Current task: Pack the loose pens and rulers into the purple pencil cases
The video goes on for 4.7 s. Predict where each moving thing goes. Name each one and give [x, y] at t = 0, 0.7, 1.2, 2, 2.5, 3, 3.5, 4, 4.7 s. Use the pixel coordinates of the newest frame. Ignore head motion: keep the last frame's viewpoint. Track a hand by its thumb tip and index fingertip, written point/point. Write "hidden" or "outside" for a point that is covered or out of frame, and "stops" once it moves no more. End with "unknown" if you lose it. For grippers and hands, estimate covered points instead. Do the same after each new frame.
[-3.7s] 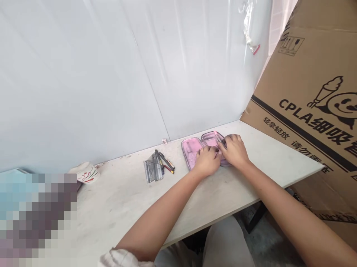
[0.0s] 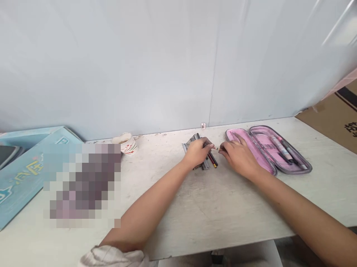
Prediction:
small white pencil sharpener: [203, 125] [212, 121] [211, 131] [208, 161] [199, 159] stops
short patterned pencil: [218, 149] [226, 133] [215, 147] [213, 159] [209, 153] [208, 151] [208, 152] [207, 157] [210, 152]
left hand: [212, 144]/[211, 147] [215, 124]/[210, 122] [216, 149]/[214, 144] [212, 164]/[213, 164] [208, 161]/[206, 160] [207, 158]/[204, 159] [204, 158]/[202, 158] [204, 160]/[204, 159] [202, 156]/[201, 155]
right hand: [221, 151]/[222, 151] [243, 137]/[237, 137] [234, 148]/[227, 148] [215, 163]/[220, 175] [212, 161]/[215, 168] [209, 160]/[213, 167] [210, 159]/[209, 162] [211, 161]/[211, 165] [215, 160]/[212, 152]

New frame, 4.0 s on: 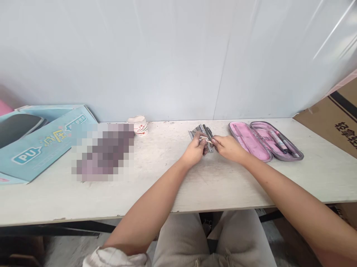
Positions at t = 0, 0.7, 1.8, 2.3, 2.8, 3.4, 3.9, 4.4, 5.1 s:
small white pencil sharpener: [202, 139] [202, 136] [251, 135] [183, 135] [96, 130] [112, 127] [124, 124] [196, 121] [263, 117]
short patterned pencil: [210, 142] [214, 136] [270, 135] hidden hidden hidden hidden hidden [273, 142]
left hand: [208, 139]/[208, 139] [207, 133]/[206, 134] [258, 135]/[254, 137] [189, 132]/[188, 135] [101, 128]/[105, 132] [127, 126]/[129, 125] [125, 126]/[131, 124] [197, 123]/[202, 119] [254, 125]/[257, 119]
right hand: [213, 142]/[213, 147] [217, 141]/[214, 135] [272, 135]/[274, 137] [216, 128]/[215, 130] [138, 131]/[141, 130] [139, 136]/[143, 137] [140, 132]/[141, 126] [200, 126]/[198, 121] [267, 119]/[262, 119]

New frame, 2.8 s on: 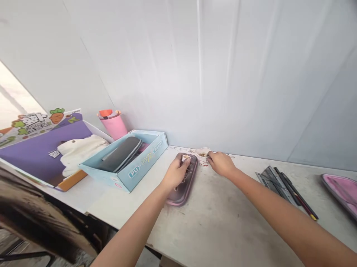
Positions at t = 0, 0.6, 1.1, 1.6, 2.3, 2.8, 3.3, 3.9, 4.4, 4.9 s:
small white pencil sharpener: [186, 157] [195, 155] [202, 153] [285, 163] outside outside outside stops
red and black pencil with yellow end: [304, 203] [304, 203] [304, 203] [304, 203] [304, 203] [304, 203] [327, 206] outside outside outside
left hand: [191, 157]/[190, 159] [202, 154]/[202, 152] [205, 156]/[208, 153] [294, 170]/[297, 164] outside [343, 167]/[345, 164] [302, 198]/[302, 195] outside outside outside
right hand: [209, 159]/[209, 157] [210, 164]/[211, 164] [214, 162]/[213, 155] [294, 172]/[288, 164] outside outside [306, 203]/[304, 195] outside outside outside

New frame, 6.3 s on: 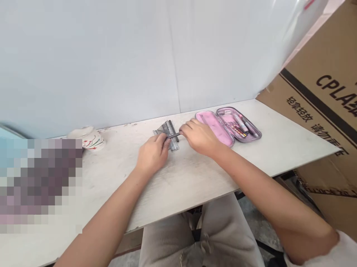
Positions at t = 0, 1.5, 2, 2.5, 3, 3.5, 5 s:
black pen with clip: [175, 135] [185, 134] [183, 138] [222, 115] [234, 122] [234, 129] [234, 129]
short dark gray pen: [173, 130] [173, 130] [173, 130] [173, 130] [173, 130] [173, 130] [234, 122]
left hand: [170, 142]/[169, 141] [167, 143]/[173, 142] [172, 144]/[177, 141] [207, 129]/[207, 118] [195, 132]/[197, 129] [172, 150]/[176, 143] [225, 133]/[227, 131]
right hand: [182, 133]/[183, 134] [198, 132]/[195, 133] [191, 134]/[189, 137] [231, 124]/[228, 120] [240, 125]/[238, 125] [180, 138]/[183, 137] [237, 131]/[239, 126]

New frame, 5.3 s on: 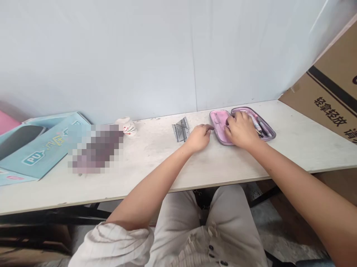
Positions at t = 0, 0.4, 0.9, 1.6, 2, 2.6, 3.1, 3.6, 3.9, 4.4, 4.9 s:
long transparent set square: [180, 131] [180, 131] [178, 131] [177, 132] [177, 131] [172, 131] [174, 121] [221, 126] [219, 125] [219, 127] [219, 129]
transparent protractor: [178, 133] [178, 133] [178, 133] [178, 133] [178, 133] [178, 133] [178, 133] [178, 133] [178, 133] [188, 135] [173, 141]
left hand: [209, 131]/[214, 129] [174, 135]/[178, 130] [184, 141]/[182, 133] [188, 146]/[189, 137] [181, 138]/[178, 133] [180, 138]/[175, 134] [183, 138]/[179, 124] [226, 136]/[223, 124] [225, 136]/[225, 130] [188, 141]/[189, 133] [179, 149]/[178, 139]
right hand: [226, 126]/[229, 122] [195, 136]/[197, 134] [182, 132]/[180, 128] [188, 129]/[183, 128] [182, 115]/[182, 116] [169, 110]/[173, 118] [178, 120]/[175, 115] [224, 121]/[223, 111] [222, 126]/[220, 120] [208, 123]/[206, 120] [181, 120]/[180, 125]

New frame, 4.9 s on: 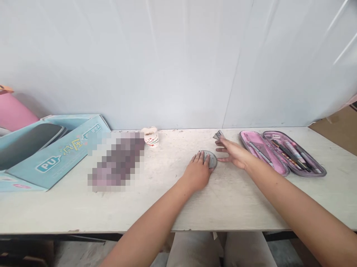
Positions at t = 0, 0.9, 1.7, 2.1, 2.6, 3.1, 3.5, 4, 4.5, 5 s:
transparent protractor: [209, 159] [273, 151] [266, 150] [264, 151] [262, 152] [262, 152] [262, 152] hidden hidden hidden
transparent straight ruler: [215, 143] [215, 143] [219, 142] [210, 148] [209, 155] [204, 157] [218, 151] [260, 151] [260, 152] [260, 154]
small transparent set square: [218, 136] [218, 136] [218, 136] [218, 136] [216, 141] [221, 139] [221, 139] [221, 139] [217, 141] [212, 155]
left hand: [213, 169]/[209, 156] [277, 145]/[274, 132] [246, 154]/[237, 142] [225, 168]/[219, 158] [216, 176]/[211, 175] [203, 153]/[201, 147] [227, 143]/[224, 139] [280, 147]/[271, 143] [214, 145]/[216, 141] [209, 159]/[209, 152]
right hand: [219, 137]/[214, 141] [274, 136]/[265, 130] [276, 144]/[267, 141] [239, 141]/[231, 139] [212, 147]/[208, 148] [201, 148]/[198, 148] [226, 151]/[219, 142] [270, 150]/[260, 144] [253, 144]/[245, 142] [209, 147]/[206, 146]

